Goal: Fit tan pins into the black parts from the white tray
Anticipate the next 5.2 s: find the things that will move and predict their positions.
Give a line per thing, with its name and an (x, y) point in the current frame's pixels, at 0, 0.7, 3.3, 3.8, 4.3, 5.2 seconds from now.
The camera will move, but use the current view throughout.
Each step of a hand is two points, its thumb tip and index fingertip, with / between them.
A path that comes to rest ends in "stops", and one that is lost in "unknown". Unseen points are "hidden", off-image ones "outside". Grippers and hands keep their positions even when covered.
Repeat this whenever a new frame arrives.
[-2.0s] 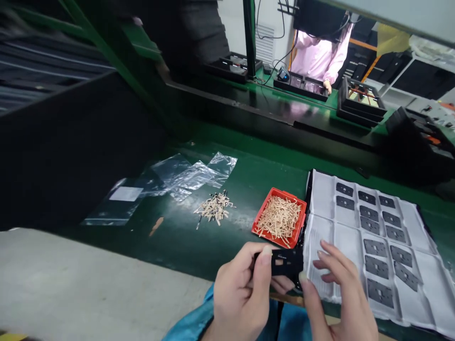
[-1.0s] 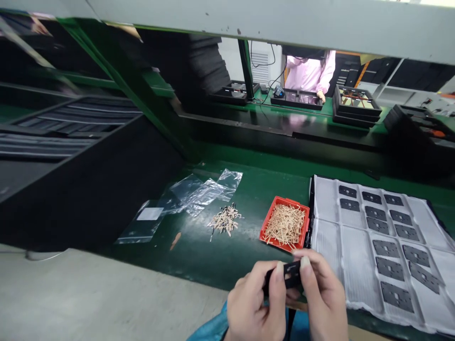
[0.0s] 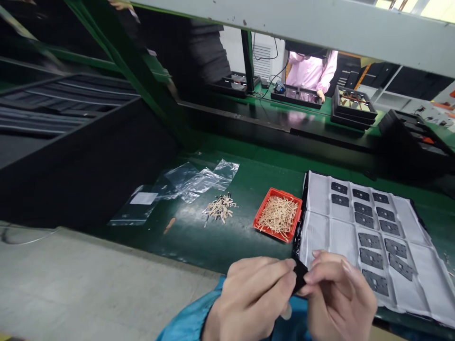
black plastic part: (299, 275) (297, 276) (316, 290) (322, 291) (323, 227) hidden
left hand: (286, 286)/(301, 284) (289, 276)/(302, 289) unknown

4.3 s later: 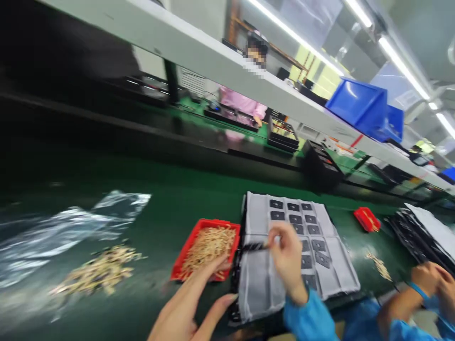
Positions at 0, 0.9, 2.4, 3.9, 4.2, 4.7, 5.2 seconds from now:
black plastic part: (277, 215) (277, 215) (277, 215) (223, 257) (224, 263) (231, 273) (234, 277)
tan pin with black tip: hidden hidden hidden hidden (238, 248) (227, 268) (230, 272)
left hand: (224, 287)/(223, 259) (136, 250)/(137, 252) unknown
right hand: (268, 227)/(268, 221) (270, 217)/(272, 210) (208, 260)/(217, 233) (221, 260)/(240, 233) (244, 260)/(257, 230) (232, 268)/(242, 239) (234, 275)/(245, 242)

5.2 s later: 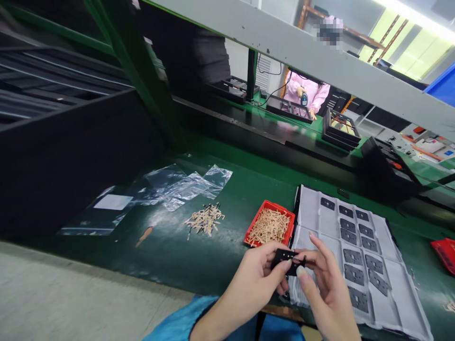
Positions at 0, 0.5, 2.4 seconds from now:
black plastic part: (287, 261) (287, 263) (319, 290)
right hand: (306, 267)/(311, 238) (305, 273)/(312, 241) (325, 288)/(342, 271)

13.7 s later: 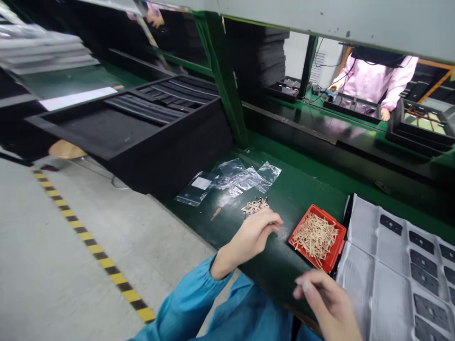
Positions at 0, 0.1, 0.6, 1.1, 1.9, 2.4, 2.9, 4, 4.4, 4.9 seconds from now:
black plastic part: (391, 224) (391, 224) (391, 224) (391, 224) (391, 224) (391, 224) (391, 224) (398, 228) (382, 259) (340, 276)
tan pin with black tip: hidden hidden hidden hidden (282, 226) (305, 260) (296, 262) (364, 247) (394, 240) (376, 278)
left hand: (271, 221)/(281, 226) (276, 231)/(293, 233) (291, 248)/(310, 249) (287, 241)/(292, 245) (271, 222)/(276, 217) (298, 253)/(307, 237) (286, 258)/(290, 259) (300, 255)/(310, 249) (345, 276)/(340, 252) (348, 276)/(348, 273)

